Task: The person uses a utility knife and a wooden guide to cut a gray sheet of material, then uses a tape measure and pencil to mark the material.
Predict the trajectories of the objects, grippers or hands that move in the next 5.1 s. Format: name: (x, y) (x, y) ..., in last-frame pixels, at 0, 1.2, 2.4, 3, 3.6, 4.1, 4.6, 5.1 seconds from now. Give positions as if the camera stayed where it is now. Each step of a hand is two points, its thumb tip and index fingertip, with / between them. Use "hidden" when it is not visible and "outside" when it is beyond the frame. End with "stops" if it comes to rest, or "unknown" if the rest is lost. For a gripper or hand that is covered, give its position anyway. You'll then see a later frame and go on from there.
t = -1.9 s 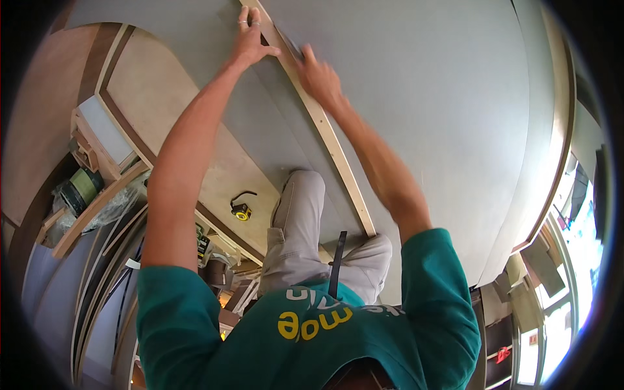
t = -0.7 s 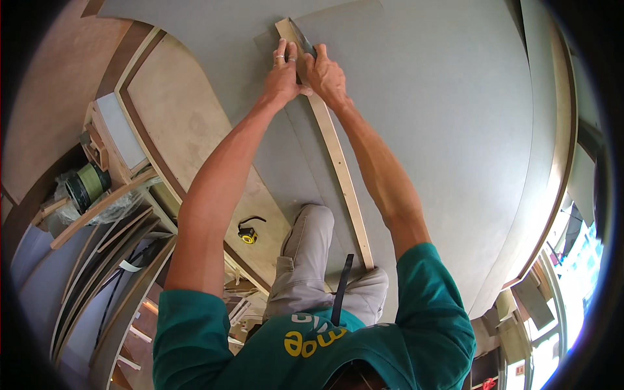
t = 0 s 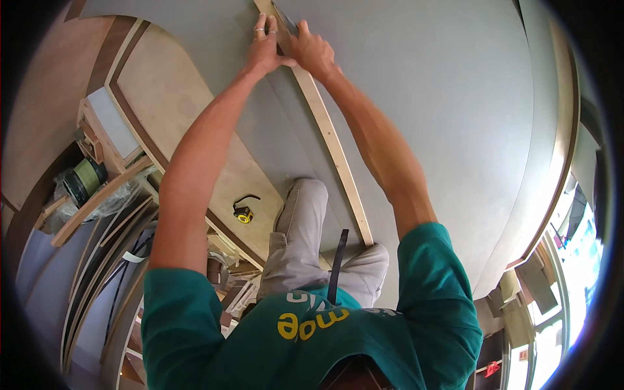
green-handled utility knife: (290, 25) (282, 20) (305, 36) (283, 20) (359, 195) (462, 114) stops
right hand: (291, 39)/(297, 32) (284, 27)/(295, 24) (306, 46)/(316, 44) (282, 27)/(294, 29) (355, 201)/(362, 196) (437, 89)/(450, 82) (376, 36)/(390, 31) (363, 1)/outside

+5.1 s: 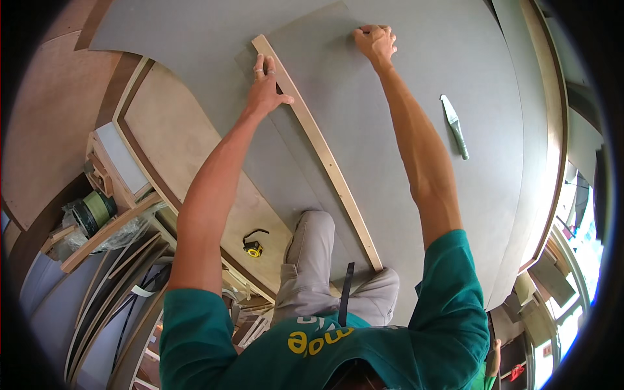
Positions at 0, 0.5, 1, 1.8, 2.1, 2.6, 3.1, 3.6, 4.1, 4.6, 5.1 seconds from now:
green-handled utility knife: (455, 127) (455, 127) (455, 127) (294, 59) (288, 60) (353, 174) (284, 59) (363, 177) (383, 50) (388, 50) (317, 73)
gray laminate sheet: (366, 185) (369, 183) (361, 187) (361, 187) (361, 187) (361, 187) (361, 187) (361, 187) (361, 187) (371, 187) (360, 198)
right hand: (357, 34)/(366, 29) (347, 36)/(352, 35) (428, 85)/(440, 72) (295, 68)/(302, 63) (289, 70)/(297, 66) (350, 179)/(355, 169) (286, 70)/(295, 67) (360, 183)/(367, 178) (377, 63)/(382, 61) (376, 70)/(383, 59) (314, 80)/(324, 79)

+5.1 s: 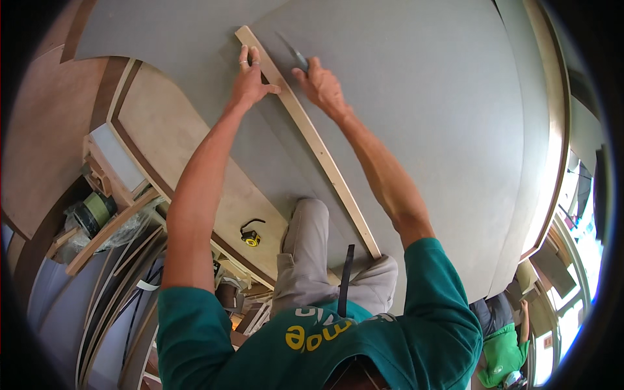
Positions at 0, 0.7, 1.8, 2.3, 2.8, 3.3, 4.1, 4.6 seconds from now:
green-handled utility knife: (300, 61) (342, 171) (293, 87) (306, 103) (376, 164) (397, 76) (393, 79) (413, 156)
gray laminate sheet: (354, 175) (354, 175) (354, 175) (354, 175) (354, 175) (363, 190) (360, 182) (396, 224)
right hand: (299, 68)/(310, 66) (340, 173)/(347, 167) (292, 103)/(298, 91) (306, 109)/(314, 106) (370, 166)/(379, 162) (387, 79)/(390, 77) (378, 82)/(382, 85) (403, 154)/(408, 153)

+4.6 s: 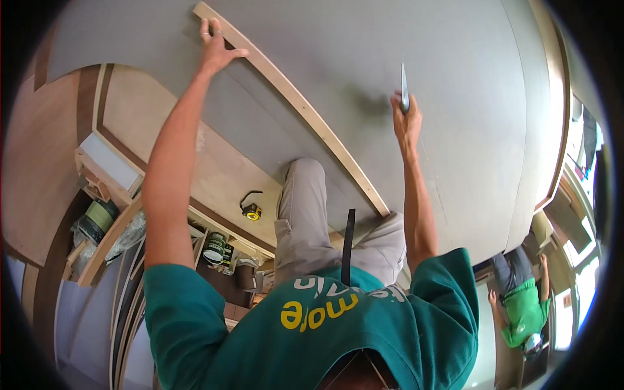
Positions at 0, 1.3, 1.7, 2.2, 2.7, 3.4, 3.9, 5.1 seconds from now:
green-handled utility knife: (405, 97) (460, 162) stops
long wooden guide strip: (297, 100) (297, 100) (297, 100) (297, 100) (297, 100) (354, 166) (357, 207) (376, 278)
gray laminate sheet: (351, 136) (351, 136) (351, 136) (351, 136) (397, 184) (403, 205) (400, 328) (400, 328)
left hand: (247, 50)/(212, 18) (277, 136)/(267, 116) (351, 161)/(357, 138) (360, 219)/(356, 213) (309, 201)/(312, 192) (390, 208)/(392, 191) (386, 206)/(388, 198) (375, 225)/(378, 219)
right hand: (394, 99)/(399, 98) (345, 254)/(351, 255) (349, 247)/(352, 248) (391, 295)/(391, 281) (409, 246)/(407, 243) (410, 231)/(406, 229) (386, 293)/(390, 285) (390, 285)/(394, 287)

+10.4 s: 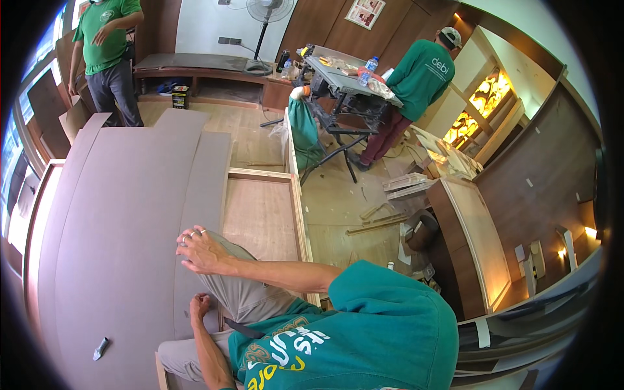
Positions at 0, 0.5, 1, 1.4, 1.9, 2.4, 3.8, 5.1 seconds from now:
yellow and black tape measure: hidden hidden hidden hidden outside outside hidden (190, 344)
left hand: (206, 297)/(205, 296) (206, 298)/(205, 297) (205, 297)/(204, 296) (209, 297)/(207, 297) (173, 308)/(168, 305) outside outside (200, 351)/(193, 344)
right hand: (185, 264)/(182, 254) (185, 265)/(182, 254) (184, 264)/(180, 254) (190, 265)/(186, 254) (183, 230)/(189, 238) (206, 246)/(205, 248) (207, 310)/(196, 312) (87, 274)/(86, 273)

